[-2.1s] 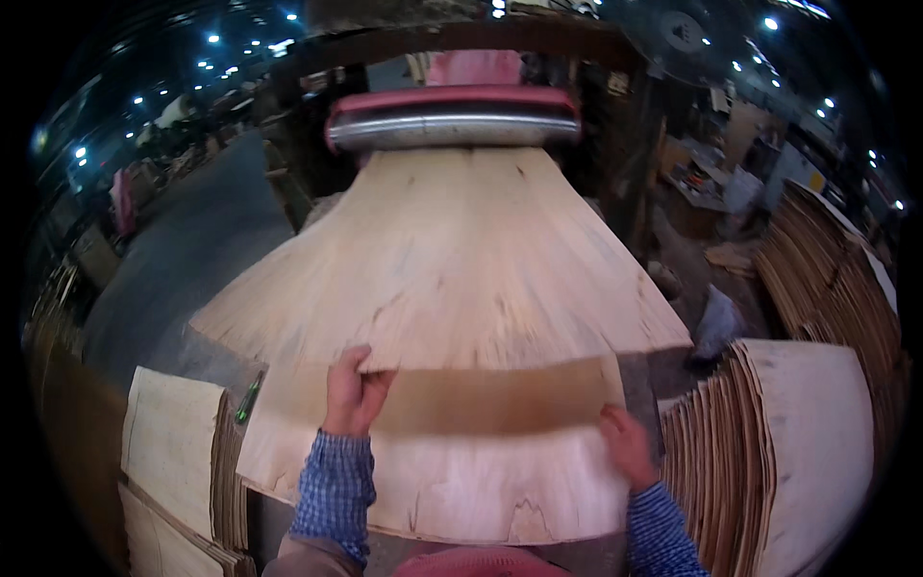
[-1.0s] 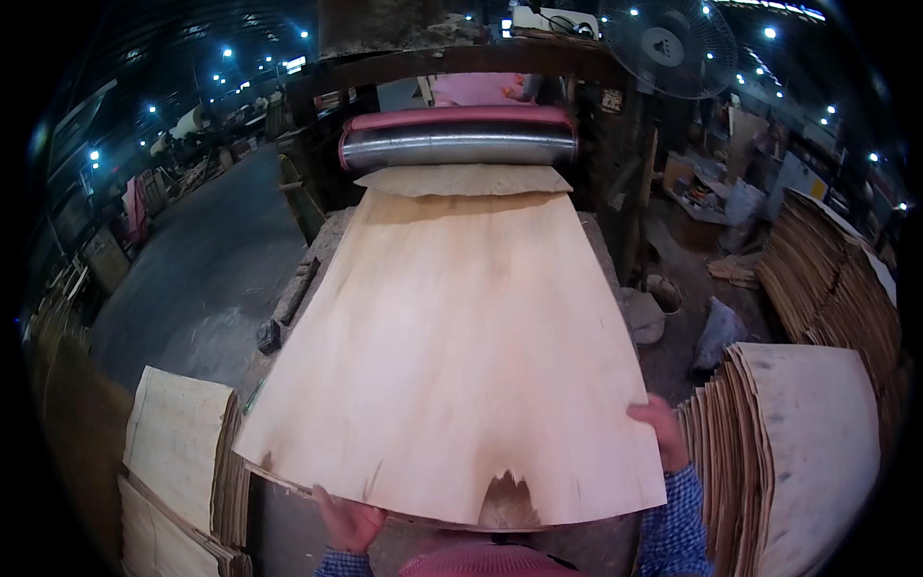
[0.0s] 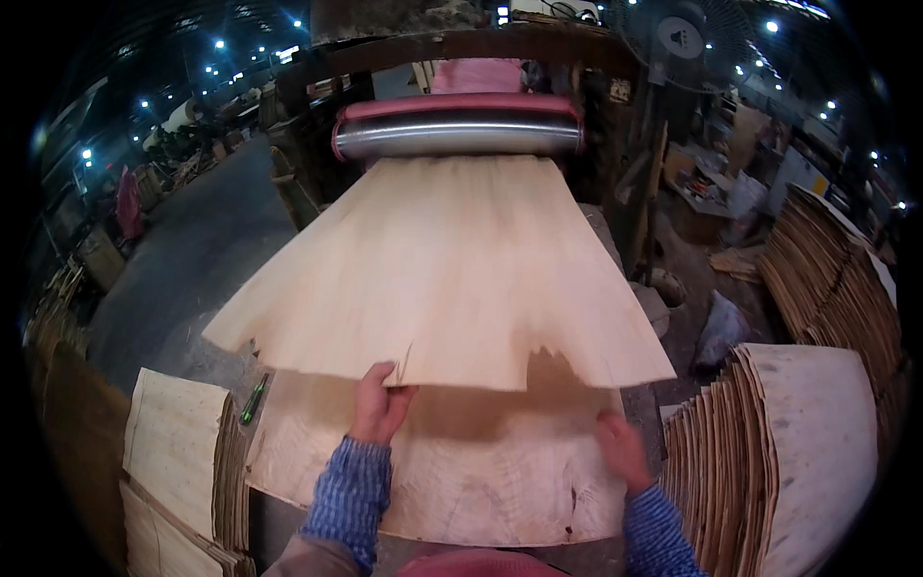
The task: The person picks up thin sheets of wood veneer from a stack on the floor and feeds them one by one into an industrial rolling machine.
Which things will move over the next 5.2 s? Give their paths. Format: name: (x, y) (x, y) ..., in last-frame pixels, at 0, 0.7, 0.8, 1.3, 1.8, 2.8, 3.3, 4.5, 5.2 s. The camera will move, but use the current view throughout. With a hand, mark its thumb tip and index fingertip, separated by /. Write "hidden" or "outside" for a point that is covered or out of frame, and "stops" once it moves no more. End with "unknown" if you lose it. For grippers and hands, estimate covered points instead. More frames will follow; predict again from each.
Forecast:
notched wood veneer sheet: (454, 252) (457, 185) (457, 185) (457, 185) hidden hidden hidden hidden hidden
veneer sheet with small knots: (454, 433) (446, 334) (448, 336) (439, 345) (458, 316) (475, 188) (475, 188) hidden hidden
brown-streaked veneer sheet: hidden hidden hidden hidden hidden (471, 336) (493, 385) (444, 229) (483, 187)
speckled wood veneer sheet: hidden hidden hidden hidden hidden hidden hidden (472, 404) (460, 352)
left hand: (389, 362)/(398, 357) (383, 413)/(395, 425) (367, 467)/(399, 471) (338, 487)/(351, 468) (322, 496)/(331, 465) (397, 424)/(407, 424) (320, 512)/(356, 494) (409, 328)/(416, 326) (346, 519)/(393, 509)
right hand: (602, 431)/(605, 414) (627, 454)/(630, 447) (625, 447)/(620, 441) (647, 440)/(629, 433) (682, 414)/(657, 396) (617, 465)/(628, 455) (646, 415)/(623, 400) (617, 475)/(628, 455) (647, 422)/(624, 403)

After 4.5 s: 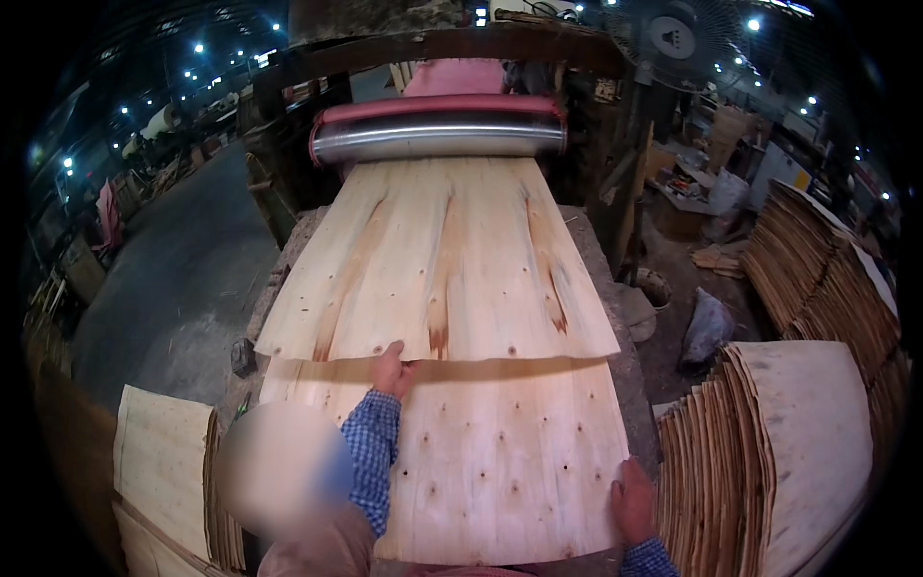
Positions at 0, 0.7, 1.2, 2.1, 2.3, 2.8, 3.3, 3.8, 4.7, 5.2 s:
brown-streaked veneer sheet: (440, 242) (498, 207) (498, 207) hidden hidden hidden hidden hidden hidden hidden
speckled wood veneer sheet: (469, 418) (460, 373) (484, 367) (457, 243) (477, 228) (477, 228) (477, 228) hidden hidden hidden
wavy ragged-edged veneer sheet: hidden hidden hidden (461, 417) (457, 389) (463, 364) (465, 351) (450, 304) (503, 198) (503, 198)
split wood veneer sheet: hidden hidden hidden hidden hidden hidden hidden (462, 519) (445, 351) (469, 368)
left hand: (402, 341)/(409, 340) (347, 541)/(394, 529) (364, 547)/(368, 523) (408, 346)/(416, 344) (418, 366)/(428, 372) (367, 567)/(412, 567) (350, 533)/(362, 522) (355, 446)/(368, 433) (378, 473)/(408, 466) (315, 509)/(340, 488)
right hand: (618, 485)/(628, 465) (652, 436)/(628, 418) (667, 455)/(647, 434) (623, 485)/(629, 467) (632, 469)/(636, 450) (654, 443)/(631, 420) (647, 466)/(628, 448) (661, 393)/(641, 385) (616, 469)/(606, 457) (639, 458)/(624, 444)

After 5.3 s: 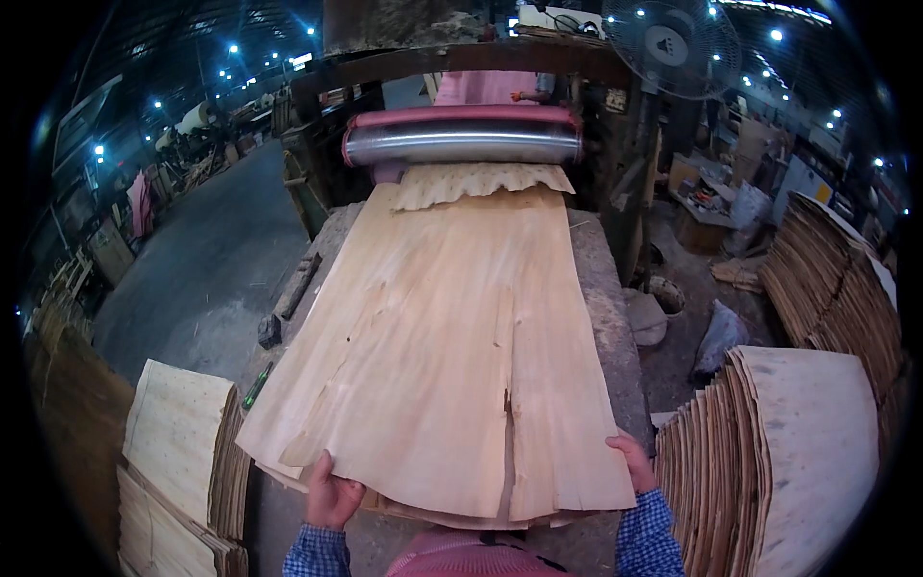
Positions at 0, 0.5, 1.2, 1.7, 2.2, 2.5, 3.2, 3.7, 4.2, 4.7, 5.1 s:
split wood veneer sheet: (447, 317) (451, 290) (470, 245) (474, 195) (474, 195) (474, 195) hidden hidden hidden hidden hidden
cracked wood veneer sheet: hidden hidden (454, 403) (447, 349) (464, 335) (472, 334) (467, 261) (487, 175) (487, 175) (487, 175) hidden
veneer sheet with three knots: hidden hidden hidden hidden hidden hidden (460, 436) (460, 436) (458, 320) (458, 315) (460, 297)
left hand: (324, 452)/(347, 441) (348, 465)/(361, 447) (409, 307)/(420, 312) (366, 488)/(390, 492) (355, 490)/(377, 487) (355, 500)/(374, 492) (388, 352)/(397, 347) (408, 329)/(417, 345) (364, 503)/(403, 509) (351, 464)/(366, 456) (353, 460)/(365, 448)
right hand: (611, 441)/(597, 426) (643, 408)/(625, 390) (588, 464)/(603, 442) (606, 442)/(602, 430) (598, 446)/(591, 430) (603, 470)/(596, 451) (607, 423)/(604, 414) (585, 471)/(593, 461) (573, 423)/(560, 413) (587, 460)/(577, 452) (617, 424)/(602, 422)

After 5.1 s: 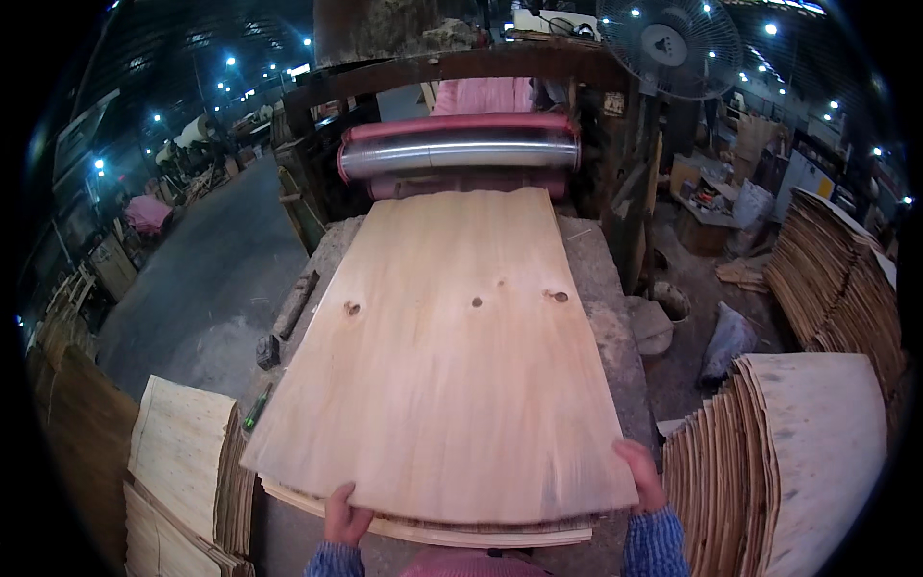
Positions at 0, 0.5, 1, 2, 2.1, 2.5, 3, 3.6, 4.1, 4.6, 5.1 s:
veneer sheet with three knots: (450, 329) (448, 262) (460, 186) (460, 186) (460, 186) hidden hidden hidden hidden hidden hidden
rippled wood veneer sheet: hidden (454, 437) (444, 365) (444, 352) (442, 341) (434, 289) (442, 255) (461, 205) (461, 205) hidden hidden
pale veneer sheet with knot cluster: hidden hidden hidden hidden hidden (447, 499) (447, 499) (439, 354) (444, 341) (429, 320) (437, 269)
left hand: (351, 486)/(363, 473) (393, 366)/(400, 363) (394, 425)/(407, 428) (350, 515)/(358, 507) (351, 506)/(359, 498) (363, 425)/(372, 419) (384, 349)/(392, 352) (380, 525)/(408, 535) (359, 496)/(371, 487) (376, 471)/(387, 465) (405, 380)/(414, 383)
right hand: (620, 446)/(604, 444) (577, 501)/(586, 486) (596, 488)/(600, 477) (618, 483)/(604, 469) (616, 471)/(604, 459) (594, 475)/(590, 475) (583, 503)/(593, 487) (558, 475)/(548, 462) (583, 489)/(574, 481) (599, 462)/(601, 451) (570, 509)/(579, 491)

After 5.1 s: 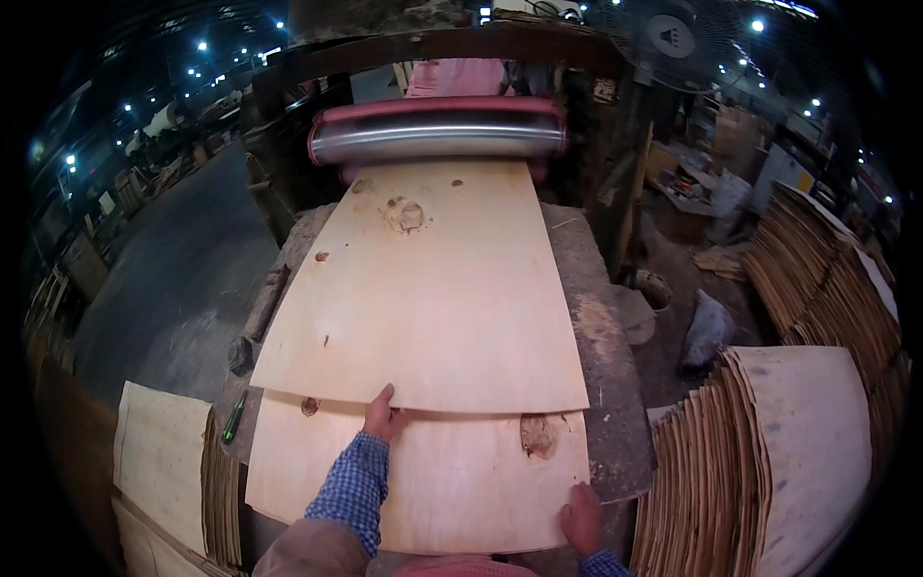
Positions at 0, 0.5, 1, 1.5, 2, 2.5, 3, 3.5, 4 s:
pale veneer sheet with knot cluster: (433, 274) (463, 222) (463, 222) (463, 222) hidden hidden hidden hidden hidden
pale veneer sheet with large oval knot: (440, 454) (430, 378) (424, 351) (423, 342) (379, 363) (372, 359) (372, 359) (372, 359) hidden
left hand: (389, 383)/(398, 385) (387, 473)/(402, 476) (330, 510)/(345, 495) (357, 523)/(375, 526) (335, 524)/(348, 512) outside outside outside outside
right hand: (568, 509)/(577, 490) (578, 491)/(574, 477) (589, 485)/(576, 473) (568, 494)/(566, 493) (565, 466)/(575, 446) (356, 484)/(340, 468) (276, 522)/(261, 502) (263, 511)/(270, 508) (198, 539)/(204, 538)

